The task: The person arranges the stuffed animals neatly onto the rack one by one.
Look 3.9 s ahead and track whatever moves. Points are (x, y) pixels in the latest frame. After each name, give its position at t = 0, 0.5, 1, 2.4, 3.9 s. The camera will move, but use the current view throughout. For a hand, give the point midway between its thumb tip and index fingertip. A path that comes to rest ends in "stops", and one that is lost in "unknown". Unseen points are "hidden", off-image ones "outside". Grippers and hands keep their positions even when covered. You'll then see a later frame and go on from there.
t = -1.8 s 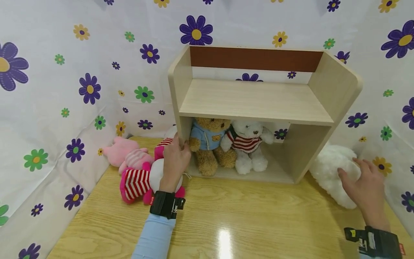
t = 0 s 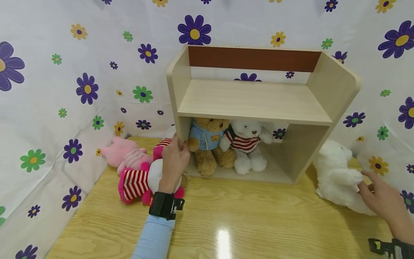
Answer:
plain white teddy bear: (341, 180) (343, 188) hidden (314, 194) (279, 149)
right hand: (345, 175) (338, 188) unknown

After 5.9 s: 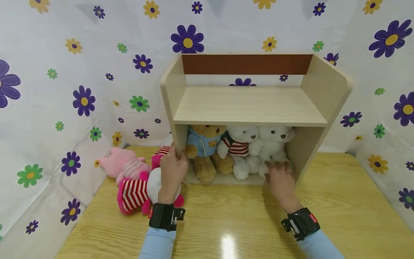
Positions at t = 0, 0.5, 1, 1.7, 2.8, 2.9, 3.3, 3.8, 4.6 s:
pink and white panda plush with yellow glasses: (147, 189) (147, 189) (147, 189) (155, 188) (150, 189) (151, 190) (152, 193) (176, 190) (216, 209)
left hand: (179, 146) (178, 146) (179, 150) (152, 165) (146, 186) (146, 186) (147, 190) (171, 192) (208, 205)
right hand: (256, 167) (257, 163) (270, 165) (298, 154) (300, 144) stops

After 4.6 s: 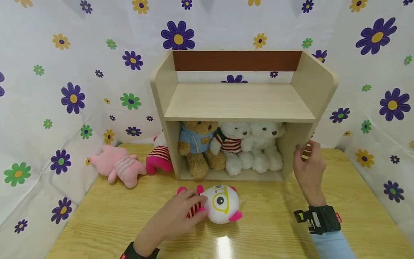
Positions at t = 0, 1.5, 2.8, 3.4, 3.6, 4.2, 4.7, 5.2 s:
pink and white panda plush with yellow glasses: (208, 205) (208, 211) (222, 110) (207, 74) (204, 69) (208, 62) (218, 61) (251, 60)
left hand: (200, 202) (194, 206) (205, 138) (205, 99) (202, 93) (193, 94) (200, 91) (227, 93)

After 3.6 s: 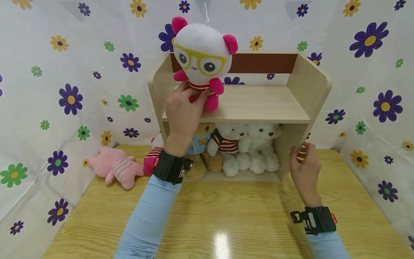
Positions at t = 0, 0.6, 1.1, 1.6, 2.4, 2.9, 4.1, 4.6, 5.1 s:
pink and white panda plush with yellow glasses: (201, 70) (205, 64) (215, 63) (247, 63) (280, 60) stops
left hand: (199, 94) (191, 96) (198, 93) (224, 95) (253, 99) (255, 101) (256, 96) (259, 101) (272, 128)

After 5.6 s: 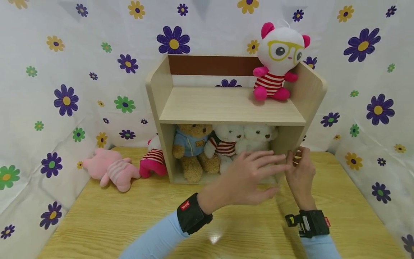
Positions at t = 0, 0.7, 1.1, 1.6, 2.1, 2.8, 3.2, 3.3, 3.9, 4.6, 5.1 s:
pink and white panda plush with yellow glasses: (155, 153) (155, 153) (155, 153) (155, 153) (155, 153) (156, 153) (156, 153) (157, 153) (143, 163) (131, 177) (194, 200)
left hand: (272, 175) (231, 189) (203, 184) (162, 169) (150, 159) (153, 160) (151, 159) (151, 159) (120, 161) (104, 168) (167, 181)

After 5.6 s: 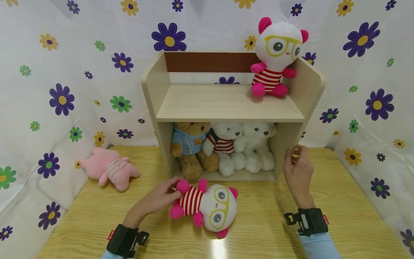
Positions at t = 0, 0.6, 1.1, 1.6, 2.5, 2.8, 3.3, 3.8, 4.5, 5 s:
pink and white panda plush with yellow glasses: (206, 204) (205, 204) (204, 203) (204, 203) (211, 196) (217, 183) (217, 151) (203, 115) (192, 76) (204, 67)
left hand: (181, 184) (186, 190) (190, 195) (192, 197) (195, 189) (196, 184) (194, 166) (189, 138) (194, 100) (202, 92)

